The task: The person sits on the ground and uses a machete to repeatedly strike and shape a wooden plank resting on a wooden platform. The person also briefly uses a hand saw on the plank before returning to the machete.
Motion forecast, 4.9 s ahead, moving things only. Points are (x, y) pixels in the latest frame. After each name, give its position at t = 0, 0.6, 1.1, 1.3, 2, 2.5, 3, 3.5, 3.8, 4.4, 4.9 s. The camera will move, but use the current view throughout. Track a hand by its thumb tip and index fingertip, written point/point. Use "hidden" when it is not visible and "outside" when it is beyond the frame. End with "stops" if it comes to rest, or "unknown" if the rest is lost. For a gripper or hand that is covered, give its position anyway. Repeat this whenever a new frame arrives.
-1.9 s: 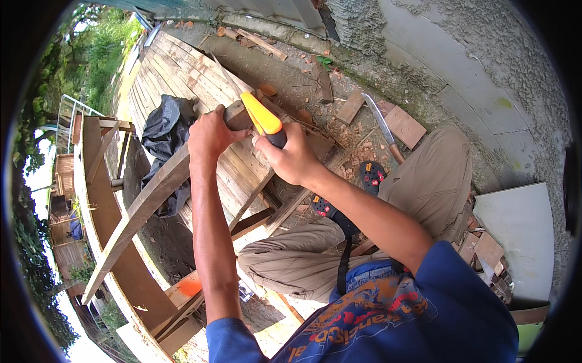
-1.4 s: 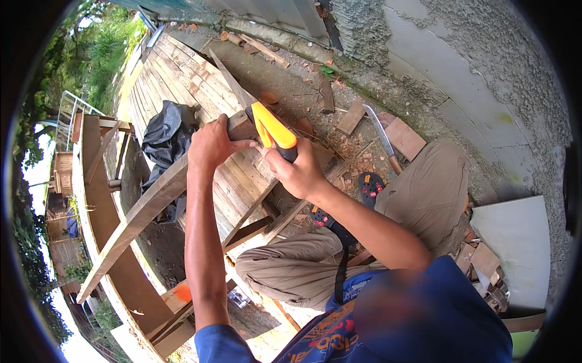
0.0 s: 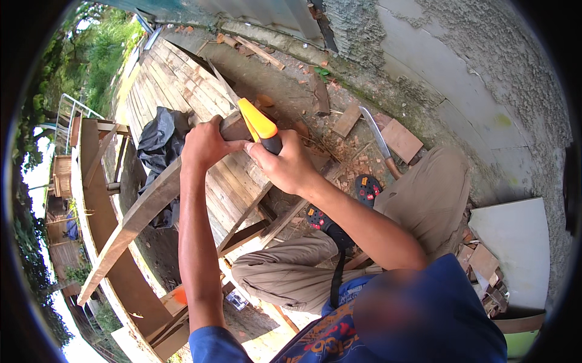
long wooden plank: (156, 198) (156, 200) (155, 209) (157, 205) (155, 204) (150, 205) (148, 207) (151, 203) (154, 207) (153, 212) (164, 209)
hand saw with yellow handle: (240, 103) (255, 144) (280, 168) (263, 142) (268, 164) (276, 179) (288, 198) (286, 192) (240, 114) (347, 119) (347, 140)
left hand: (249, 147)/(219, 127) (245, 150)/(217, 136) (252, 149)/(217, 139) (253, 149)/(220, 137) (249, 147)/(215, 137) (243, 150)/(215, 137) (241, 146)/(219, 130) (241, 145)/(218, 131) (251, 151)/(216, 137) (253, 155)/(216, 139) (244, 154)/(209, 138)
right hand: (250, 145)/(261, 158) (276, 201)/(284, 210) (300, 225)/(307, 234) (284, 194)/(289, 202) (285, 216)/(288, 218) (305, 239)/(311, 245) (306, 245)/(313, 251) (307, 241)/(316, 249) (258, 160)/(255, 157) (352, 182)/(356, 172) (349, 184)/(355, 169)

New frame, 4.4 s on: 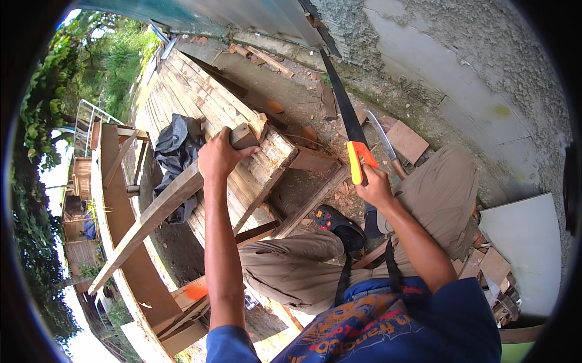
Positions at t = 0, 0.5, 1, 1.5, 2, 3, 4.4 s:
long wooden plank: (166, 202) (176, 200) (168, 202) (172, 205) (169, 206) (170, 216) (174, 211)
hand saw with yellow handle: (350, 120) (358, 143) stops
machete with wooden handle: (386, 143) (386, 143) (384, 143) (375, 146) (374, 149) (379, 144) (296, 149)
left hand: (259, 154)/(225, 140) (251, 153)/(219, 138) (253, 149)/(221, 136) (253, 154)/(221, 141) (253, 152)/(221, 141) (269, 166)/(237, 152) (267, 163)/(238, 151)
right hand: (355, 181)/(359, 171) (357, 185)/(364, 170) (384, 170)/(395, 162) (382, 166)/(392, 167) (378, 164)/(386, 168) (382, 155)/(387, 163) (306, 184)/(313, 175)

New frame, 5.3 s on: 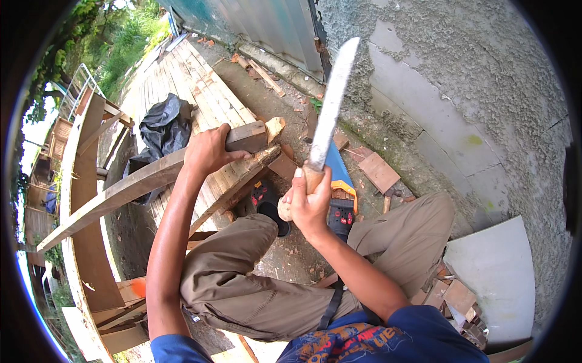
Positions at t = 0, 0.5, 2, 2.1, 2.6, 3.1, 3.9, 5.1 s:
machete with wooden handle: (325, 130) (276, 153) (299, 136) (279, 153) (282, 144) (304, 137) (274, 157) (301, 134)
right hand: (290, 171)/(299, 169) (274, 187)/(282, 187) (284, 183)/(294, 177) (275, 192)/(288, 183) (278, 186)/(288, 183) (288, 179)/(299, 173) (275, 189)/(284, 188) (284, 180)/(295, 174)

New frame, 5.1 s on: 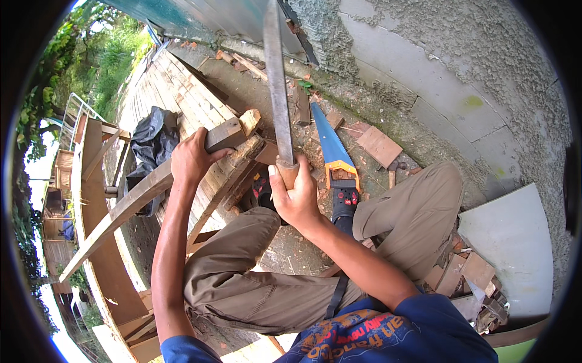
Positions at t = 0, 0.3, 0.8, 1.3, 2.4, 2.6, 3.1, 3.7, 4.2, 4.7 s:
machete with wooden handle: (282, 121) (272, 122) (260, 141) (267, 124) (293, 120) (260, 152) (325, 136) (296, 143) (288, 134) (273, 135)
left hand: (230, 152)/(203, 142) (228, 152)/(203, 140) (231, 152)/(205, 137) (229, 152)/(202, 137) (231, 149)/(204, 136) (231, 145)/(201, 139) (232, 129)/(207, 144) (238, 142)/(210, 155) (237, 138)/(207, 136) (240, 153)/(215, 140)
right hand: (270, 170)/(282, 162) (266, 166)/(278, 162) (263, 173)/(276, 170) (264, 162)/(277, 162) (276, 166)/(283, 169) (268, 184)/(271, 188) (311, 182)/(313, 182) (292, 188)/(293, 185) (294, 175)/(290, 181) (273, 167)/(274, 175)

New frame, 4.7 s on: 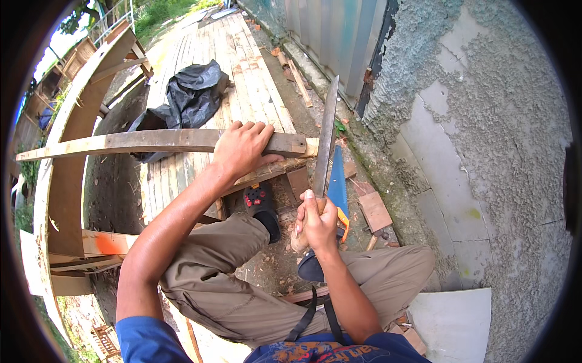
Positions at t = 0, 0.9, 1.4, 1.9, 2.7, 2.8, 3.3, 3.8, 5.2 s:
long wooden plank: (164, 141) (160, 152) (159, 151) (159, 152) (164, 146) stops
machete with wooden handle: (322, 163) (311, 179) (324, 173) (370, 177) (310, 172) (310, 173) (374, 183) (318, 175) (345, 165)
left hand: (280, 160)/(265, 134) (249, 168)/(260, 140) (249, 169)/(259, 137) (248, 168)/(258, 137) (252, 162)/(261, 134) stops
right hand: (308, 191)/(300, 197) (291, 212)/(289, 217) (299, 207)/(297, 208) (327, 194)/(323, 202) (290, 203)/(293, 212) (293, 203)/(296, 213) (325, 197)/(323, 204) (299, 204)/(302, 212) (315, 190)/(314, 205)

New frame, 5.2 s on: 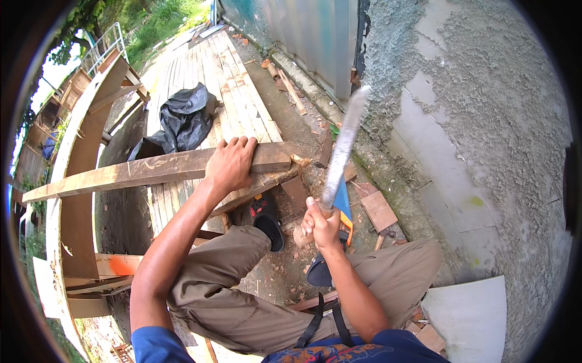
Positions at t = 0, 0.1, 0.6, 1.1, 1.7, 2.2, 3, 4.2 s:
machete with wooden handle: (336, 170) (336, 174) (307, 173) (313, 176) (324, 154) (342, 151) (299, 171) (308, 177)
right hand: (310, 197)/(311, 212) (303, 199)/(305, 212) (292, 205)/(296, 217) (295, 206)/(299, 216) (301, 195)/(305, 202) (304, 191)/(307, 201) (295, 206)/(301, 214) (293, 211)/(297, 221)

